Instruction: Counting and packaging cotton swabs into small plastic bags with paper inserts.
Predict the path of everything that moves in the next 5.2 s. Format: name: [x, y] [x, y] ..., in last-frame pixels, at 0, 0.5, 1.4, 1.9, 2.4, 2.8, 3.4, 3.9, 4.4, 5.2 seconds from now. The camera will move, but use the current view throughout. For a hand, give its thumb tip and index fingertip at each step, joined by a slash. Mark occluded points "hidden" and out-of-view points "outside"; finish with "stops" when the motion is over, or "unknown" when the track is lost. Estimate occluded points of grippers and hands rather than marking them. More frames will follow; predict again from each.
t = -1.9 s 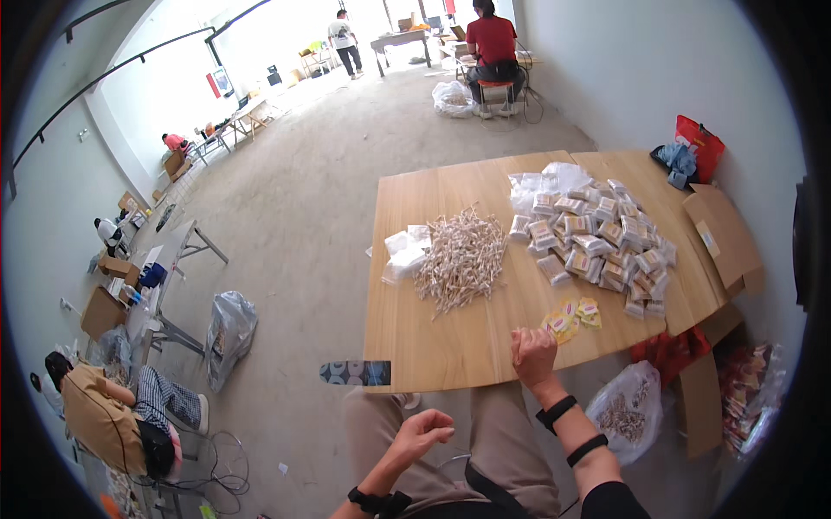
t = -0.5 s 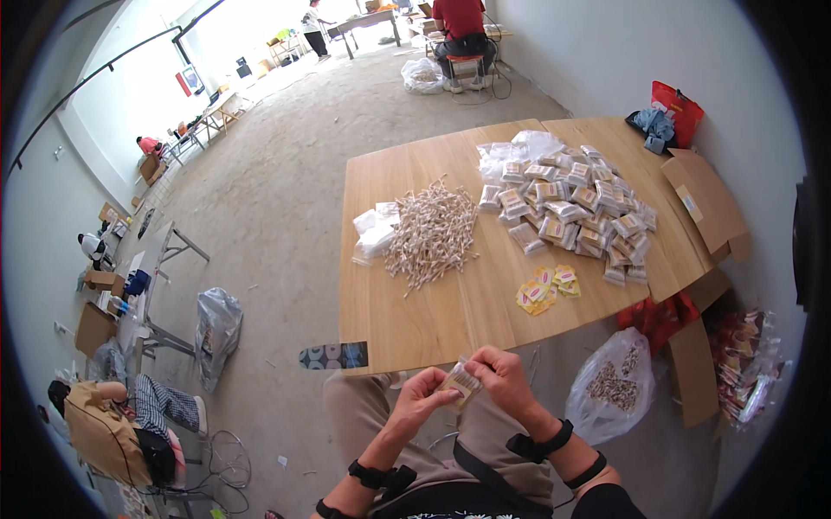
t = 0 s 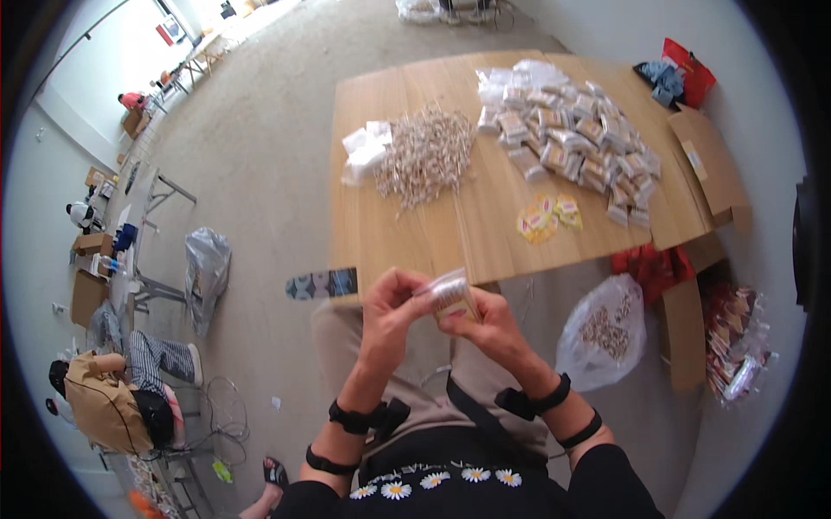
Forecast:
empty clear plastic bag: hidden hidden hidden [356, 169] [337, 184] [326, 297] [267, 307] [277, 293] [274, 290] [280, 295]
left hand: [432, 294]/[424, 288] [432, 303]/[421, 290] [385, 270]/[381, 264] [351, 185]/[338, 180] [342, 197]/[334, 198] [347, 312]/[339, 312] [288, 306]/[288, 312] [292, 287]/[291, 297] [294, 290]/[292, 293] [297, 292]/[289, 290]
right hand: [442, 323]/[443, 304] [448, 332]/[442, 318] [564, 193]/[565, 206] [499, 283]/[514, 283] [504, 283]/[518, 282] [356, 311]/[369, 315] [360, 298]/[372, 295] [364, 303]/[372, 300] stops

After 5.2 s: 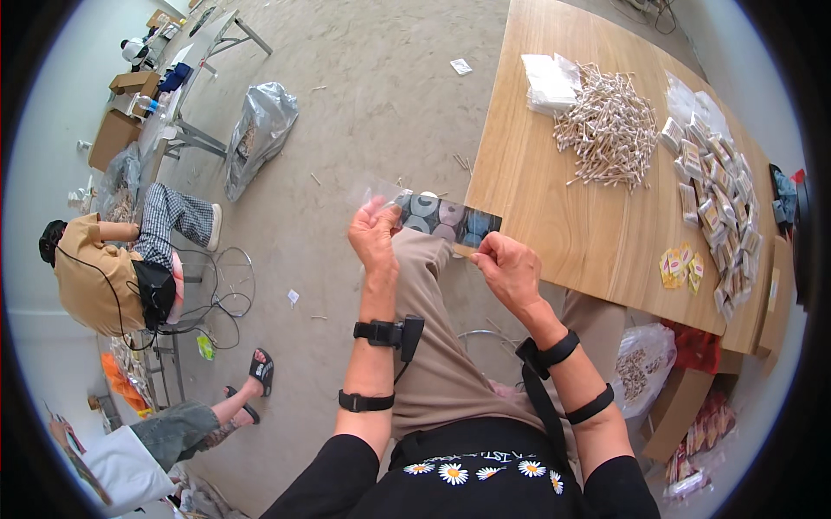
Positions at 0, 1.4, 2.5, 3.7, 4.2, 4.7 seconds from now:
empty clear plastic bag: [380, 208] [425, 216] stops
small bunch of cotton swabs: hidden [621, 168] [549, 217] [530, 230] [520, 232] [522, 236]
left hand: [395, 205]/[382, 197] [487, 254]/[479, 231] [530, 256]/[538, 214] [510, 286]/[524, 240] [524, 296]/[534, 239] [522, 295]/[534, 240]
right hand: [476, 257]/[488, 258] [597, 181]/[611, 160] [559, 224]/[563, 214] [552, 232]/[552, 234] [542, 244]/[546, 241] [563, 226]/[566, 223]

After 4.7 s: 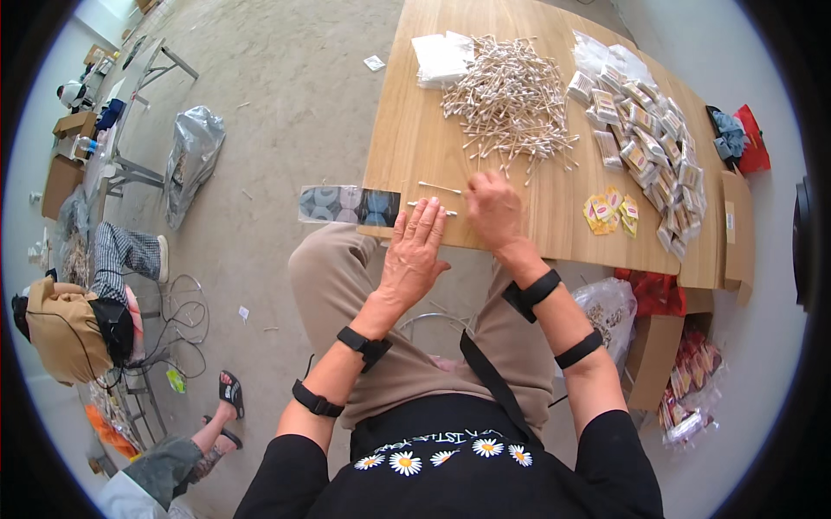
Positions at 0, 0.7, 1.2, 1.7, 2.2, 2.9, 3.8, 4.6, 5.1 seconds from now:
small bunch of cotton swabs: [432, 209] [444, 204] [446, 207] [450, 208] [455, 204] [461, 202] stops
left hand: [445, 267]/[443, 211] [459, 256]/[455, 200] [454, 259]/[450, 203] [458, 263]/[459, 207] [467, 257]/[466, 200] [485, 256]/[470, 193] [484, 249]/[469, 190] [485, 247]/[471, 192] unknown
right hand: [474, 193]/[475, 190] [493, 201]/[497, 199] [482, 207]/[481, 203] [483, 181]/[482, 177] [493, 193]/[496, 188] [503, 186]/[508, 183] [490, 171]/[497, 174] [490, 187]/[492, 186] [490, 184]/[490, 182]

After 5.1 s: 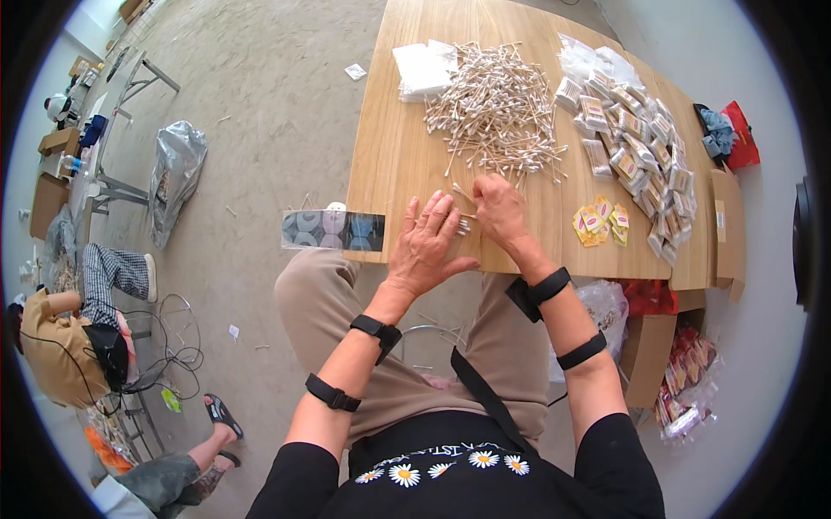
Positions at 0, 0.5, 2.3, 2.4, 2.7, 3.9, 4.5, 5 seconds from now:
right hand: [476, 199]/[475, 196] [485, 200]/[482, 198] [480, 169]/[477, 165] [483, 169]/[479, 166] [457, 178]/[455, 172] [472, 189]/[474, 187] [477, 175]/[475, 172] [470, 189]/[468, 188]

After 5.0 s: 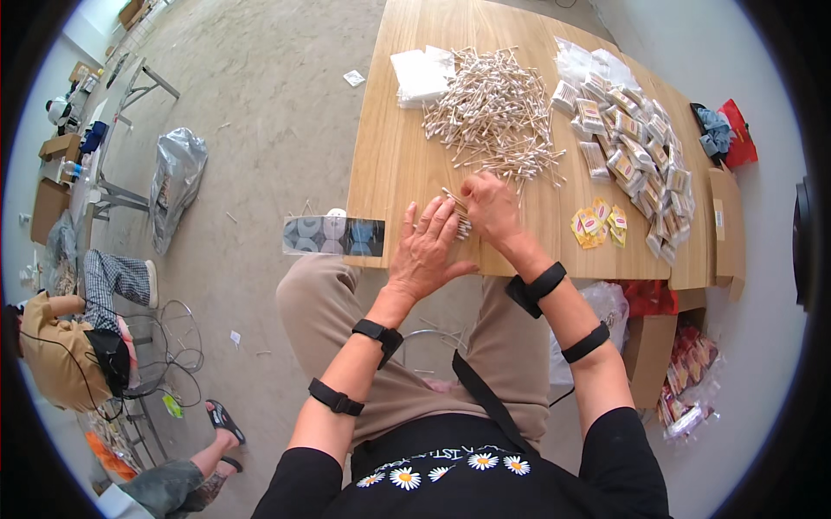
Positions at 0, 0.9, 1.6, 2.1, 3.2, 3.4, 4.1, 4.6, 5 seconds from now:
small bunch of cotton swabs: [448, 223] hidden [449, 225] [439, 229] [428, 231] [426, 232] [426, 229] [423, 233] [419, 233]
right hand: [470, 193]/[468, 193] [490, 199]/[500, 202] [505, 215]/[503, 204] [484, 184]/[480, 171] [438, 267]/[443, 212] [435, 267]/[442, 212] [428, 265]/[441, 210] [415, 271]/[430, 213] [416, 269]/[427, 213]

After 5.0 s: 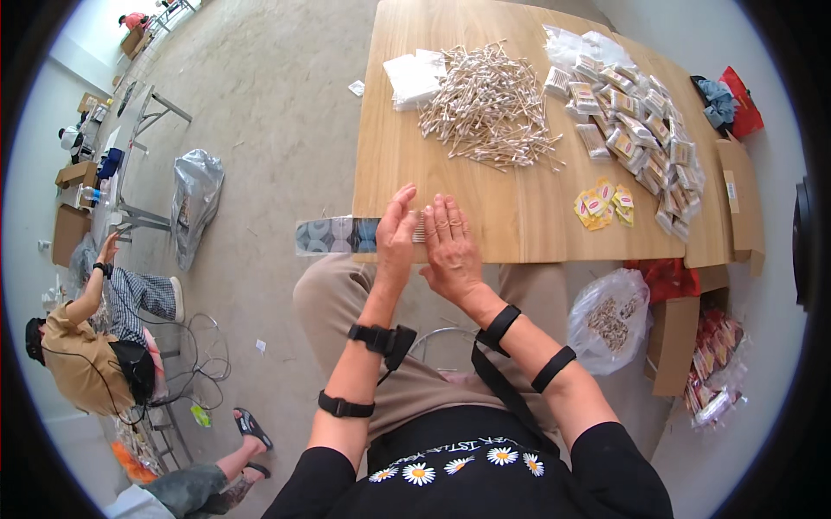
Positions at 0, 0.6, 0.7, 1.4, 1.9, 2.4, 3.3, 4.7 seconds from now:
left hand: [414, 212]/[412, 187] [428, 251]/[422, 207] [426, 252]/[421, 207] unknown
right hand: [427, 263]/[432, 208] [440, 252]/[436, 210] [440, 253]/[434, 211] [447, 264]/[457, 204] [435, 261]/[433, 208] [441, 248]/[434, 206] stops

